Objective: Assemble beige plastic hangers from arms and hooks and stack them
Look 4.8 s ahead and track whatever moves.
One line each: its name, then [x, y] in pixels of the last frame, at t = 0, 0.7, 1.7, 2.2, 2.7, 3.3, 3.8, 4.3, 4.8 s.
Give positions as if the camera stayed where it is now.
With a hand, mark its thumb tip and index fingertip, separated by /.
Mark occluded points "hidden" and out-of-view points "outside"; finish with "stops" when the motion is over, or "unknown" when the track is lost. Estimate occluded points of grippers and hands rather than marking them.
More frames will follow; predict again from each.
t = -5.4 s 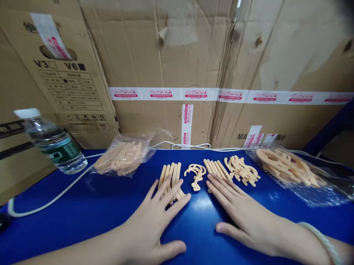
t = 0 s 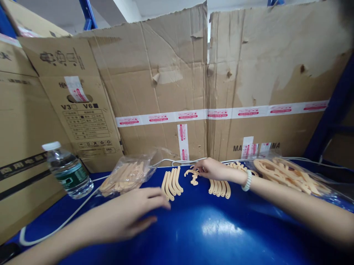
beige plastic hanger hook: [194, 174] [193, 174] [205, 190] [204, 186] [210, 183] [210, 190] [207, 193] stops
beige plastic hanger arm: [164, 184] [166, 178] [179, 175] [187, 189] [189, 193] [175, 213] [177, 221] [176, 218] [177, 217]
right hand: [201, 173]/[193, 172] [197, 174]/[193, 175] [215, 183]/[212, 182] [206, 201]/[212, 195] [205, 204]/[206, 194] [202, 207]/[204, 210] [201, 210]/[203, 211] [201, 210]/[203, 212] [201, 213]/[203, 215]

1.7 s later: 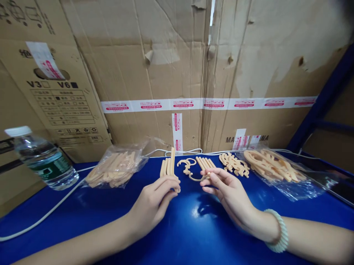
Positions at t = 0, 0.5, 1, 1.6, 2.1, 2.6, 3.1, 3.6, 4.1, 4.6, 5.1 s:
beige plastic hanger hook: [198, 180] [198, 176] [203, 173] [203, 180] [200, 182] [201, 182] [200, 183] [201, 185] [203, 188] [203, 187] [205, 184]
beige plastic hanger arm: [172, 166] [180, 179] [182, 182] [168, 203] [169, 210] [169, 207] [170, 206] [171, 208] [172, 206] [172, 204] [173, 198]
left hand: [173, 190]/[181, 192] [188, 202]/[180, 201] [192, 205]/[187, 195] [190, 206]/[181, 211] [193, 212]/[182, 217] [190, 210]/[180, 214] [190, 209]/[180, 216] [191, 211]/[181, 217] [193, 214]/[182, 217] [194, 213]/[181, 214] [194, 210]/[181, 209]
right hand: [209, 174]/[205, 173] [199, 191]/[204, 185] [198, 193]/[199, 184] [195, 196]/[196, 199] [194, 199]/[195, 200] [194, 199]/[195, 200] [193, 202]/[195, 203] [190, 206]/[197, 204] [190, 206]/[197, 205] [191, 205]/[198, 205] [192, 201]/[198, 202]

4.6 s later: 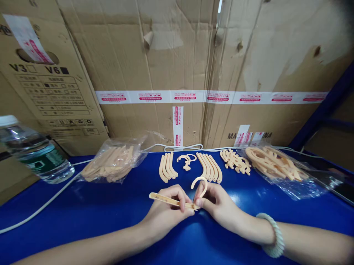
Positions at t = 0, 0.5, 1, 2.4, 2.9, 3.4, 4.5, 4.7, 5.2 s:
beige plastic hanger hook: [205, 184] [207, 181] [208, 184] [197, 177] [191, 173] [191, 174] [183, 185] [185, 187] [191, 185]
beige plastic hanger arm: [172, 201] [173, 194] [172, 195] [172, 184] [167, 181] [169, 181] [171, 185] [173, 185] [172, 189]
beige plastic hanger arm: [203, 166] [203, 166] [203, 166] [203, 166] [201, 162] [207, 163] [209, 179] stops
left hand: [195, 211]/[182, 211] [195, 208]/[181, 206] [195, 206]/[181, 205] [196, 199]/[186, 194] [192, 192]/[188, 188] [194, 195]/[188, 189] [195, 204]/[190, 198] [196, 207]/[190, 200] [196, 204]/[187, 201]
right hand: [192, 202]/[199, 202] [193, 198]/[199, 199] [195, 197]/[200, 200] [199, 185]/[196, 182] [204, 177]/[200, 178] [215, 170]/[209, 168] [196, 196]/[197, 190] [196, 200]/[197, 192] [195, 203]/[198, 195]

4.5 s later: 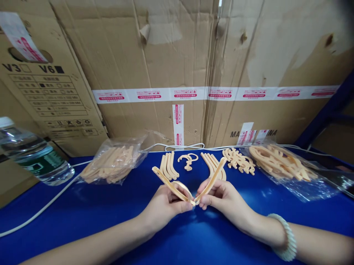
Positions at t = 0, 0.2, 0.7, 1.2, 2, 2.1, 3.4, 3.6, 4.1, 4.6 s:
beige plastic hanger hook: [184, 188] [186, 190] [192, 187] [206, 184] [190, 170] [194, 170] [196, 176] stops
beige plastic hanger arm: [171, 187] [174, 188] [173, 192] [173, 190] [162, 181] [165, 183] [176, 200] [176, 199] stops
beige plastic hanger arm: [212, 181] [210, 183] [212, 184] [218, 188] [210, 189] [213, 193] [211, 194] [211, 194] [210, 192] [210, 191]
left hand: [197, 208]/[191, 201] [198, 211]/[192, 203] [198, 207]/[188, 204] [199, 205]/[190, 203] [188, 188]/[181, 187] [190, 191]/[183, 189] [153, 202]/[161, 205] [153, 202]/[161, 204] stops
right hand: [198, 200]/[198, 193] [197, 204]/[198, 195] [197, 208]/[200, 198] [197, 213]/[202, 202] [219, 195]/[217, 189] [225, 196]/[220, 192] [230, 191]/[223, 192] [230, 191]/[224, 192] [229, 191]/[223, 190] [228, 189]/[222, 189]

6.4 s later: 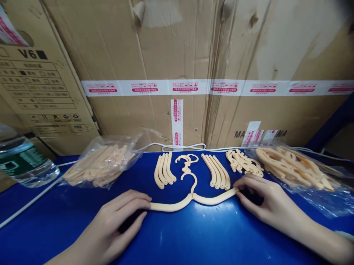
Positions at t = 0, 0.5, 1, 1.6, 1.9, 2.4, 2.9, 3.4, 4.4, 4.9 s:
beige plastic hanger arm: [172, 208] [180, 212] stops
beige plastic hanger arm: [213, 200] [231, 200] stops
beige plastic hanger hook: [186, 158] [186, 158] [193, 168] [205, 189] [204, 193] [203, 191] [209, 185] [212, 194] [212, 192] [211, 197]
beige plastic hanger arm: [157, 173] [157, 173] [156, 172] [158, 173] [175, 191] [172, 199] [178, 204] [163, 225] [162, 233] [166, 243]
left hand: [143, 212]/[154, 209] [143, 197]/[154, 189] [149, 183]/[159, 183] [158, 192]/[169, 191] [184, 221]/[189, 227] [186, 224]/[177, 228] [193, 232]/[179, 195] [195, 242]/[173, 232] [188, 232]/[181, 247] [193, 240]/[187, 255]
right hand: [240, 192]/[235, 193] [233, 183]/[225, 182] unknown

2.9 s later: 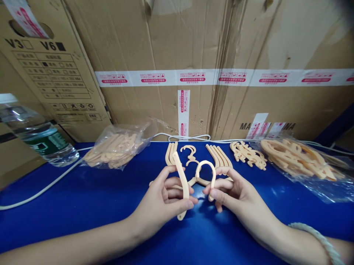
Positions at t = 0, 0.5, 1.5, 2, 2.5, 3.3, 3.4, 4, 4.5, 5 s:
beige plastic hanger hook: [212, 169] [215, 176] [214, 174] [214, 179] [214, 184] [210, 180] [206, 175] [203, 171] [202, 174] hidden
beige plastic hanger arm: [184, 183] [171, 199] [170, 204] [173, 212] [175, 202] [180, 184] [177, 181] [174, 178] [172, 177] [171, 176]
beige plastic hanger arm: [215, 158] [215, 158] [215, 158] [215, 158] [215, 158] [215, 158] [215, 158] [215, 156] [212, 161] [200, 165]
left hand: [197, 203]/[185, 176] [199, 211]/[180, 203] [193, 204]/[187, 214] [197, 209]/[192, 220] [198, 214]/[186, 216] [202, 206]/[191, 194] [199, 201]/[187, 191] [196, 194]/[186, 185] [196, 195]/[184, 185] [196, 197]/[185, 183]
right hand: [209, 189]/[213, 179] [207, 197]/[211, 197] [205, 196]/[207, 200] [205, 198]/[210, 202] [201, 200]/[211, 204] [201, 199]/[207, 199] [208, 178]/[210, 182] [214, 169]/[213, 171] [224, 158]/[216, 161] [210, 188]/[204, 171]

